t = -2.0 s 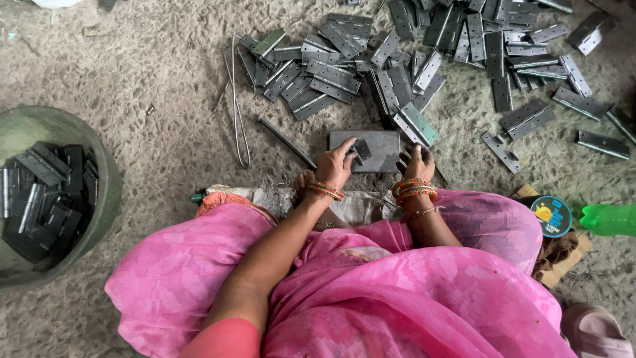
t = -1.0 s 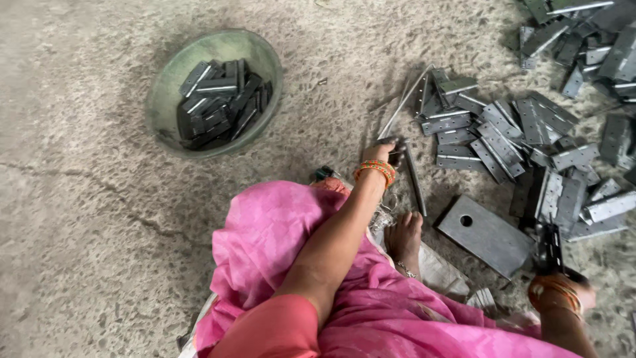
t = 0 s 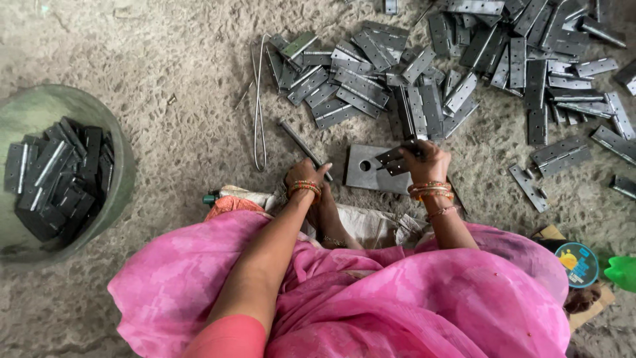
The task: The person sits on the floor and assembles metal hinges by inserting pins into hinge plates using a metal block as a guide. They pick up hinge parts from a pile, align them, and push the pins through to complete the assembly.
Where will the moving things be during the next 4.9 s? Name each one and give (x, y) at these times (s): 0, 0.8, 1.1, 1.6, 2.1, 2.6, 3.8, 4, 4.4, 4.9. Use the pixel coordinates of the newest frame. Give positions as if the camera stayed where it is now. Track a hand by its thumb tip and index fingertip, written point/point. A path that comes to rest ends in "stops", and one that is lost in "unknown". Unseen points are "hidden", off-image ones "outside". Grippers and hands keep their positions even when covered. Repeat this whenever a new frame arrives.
long steel bolt used as a hammer: (304, 148) (286, 139) (307, 119) (389, 161) (394, 164) (379, 155) (310, 144) stops
dark metal hinge: (399, 159) (394, 156) (391, 154) (391, 159) (395, 158) (390, 160) (376, 168) (370, 173) (127, 96) (73, 219)
left hand: (330, 164)/(310, 167) (296, 143)/(296, 158) (306, 129)/(308, 144) (367, 174)/(363, 167) (370, 179)/(368, 165) (361, 172)/(357, 162) (348, 159)/(350, 165) (360, 168)/(361, 173) (154, 130)/(175, 119) (352, 169)/(358, 174)
right hand: (404, 149)/(408, 142) (386, 153)/(394, 139) (387, 154)/(390, 139) (382, 155)/(381, 144) (384, 156)/(383, 149) (385, 155)/(386, 146) (395, 149)/(391, 155) (389, 149)/(381, 164) (397, 154)/(390, 156) (395, 159)/(391, 159)

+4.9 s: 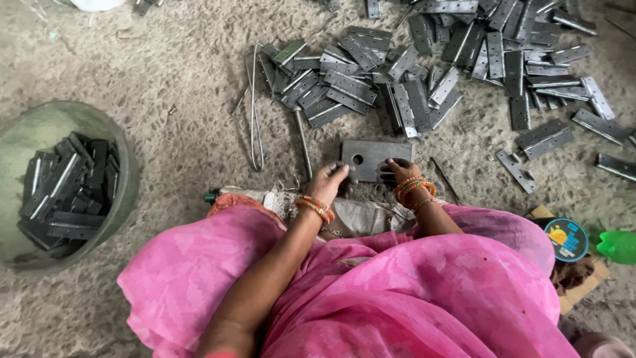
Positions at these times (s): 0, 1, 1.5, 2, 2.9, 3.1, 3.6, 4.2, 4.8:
bunch of metal hinges: (404, 107) (404, 100) (404, 100) (405, 104) (399, 106) (398, 107) (399, 110) (399, 110) (393, 123)
left hand: (346, 166)/(352, 171) (352, 186)/(357, 190) (355, 189)/(359, 192) (354, 189)/(358, 192) (363, 172)/(362, 169) (379, 141)/(371, 136) (385, 134)/(372, 132) (389, 133)/(381, 123) (384, 146)/(377, 126)
right hand: (387, 155)/(384, 156) (390, 129)/(431, 103) (392, 125)/(429, 104) (391, 131)/(425, 117) (391, 121)/(418, 114) (392, 122)/(419, 116) (390, 129)/(414, 127) (399, 123)/(408, 125) (391, 144)/(416, 125)

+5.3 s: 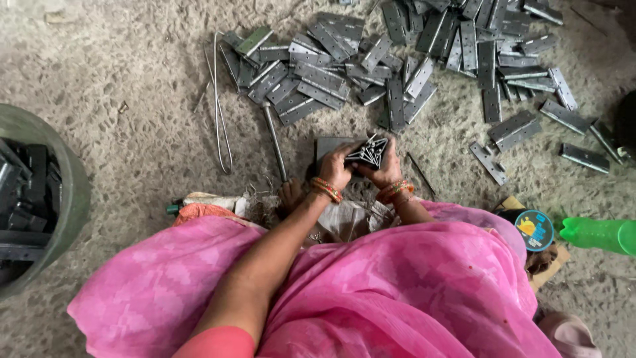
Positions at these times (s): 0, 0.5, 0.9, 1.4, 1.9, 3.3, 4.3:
long steel bolt used as a hammer: (275, 142) (275, 142) (271, 132) (261, 132) (332, 125) (359, 155) (348, 152)
left hand: (353, 165)/(361, 141) (355, 166)/(362, 143) (286, 154)/(281, 147) (266, 135)/(261, 147) (320, 159)/(318, 153) (338, 175)/(333, 162) (332, 169)/(326, 160)

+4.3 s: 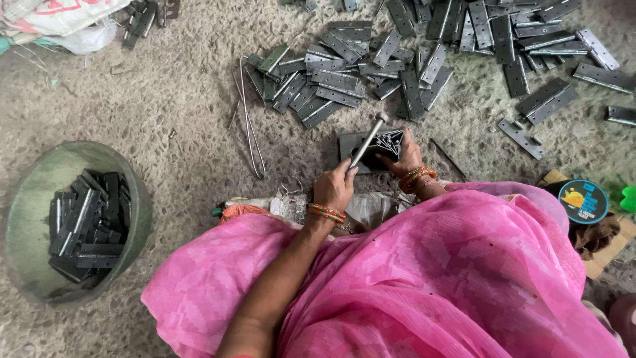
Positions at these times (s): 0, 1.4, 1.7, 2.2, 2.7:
long steel bolt used as a hammer: (367, 143) (395, 143) (388, 148) (390, 150) (382, 141)
left hand: (356, 165)/(350, 158) (376, 174)/(372, 158) (373, 174)/(370, 159) (375, 175)/(373, 161) (367, 169)/(365, 153)

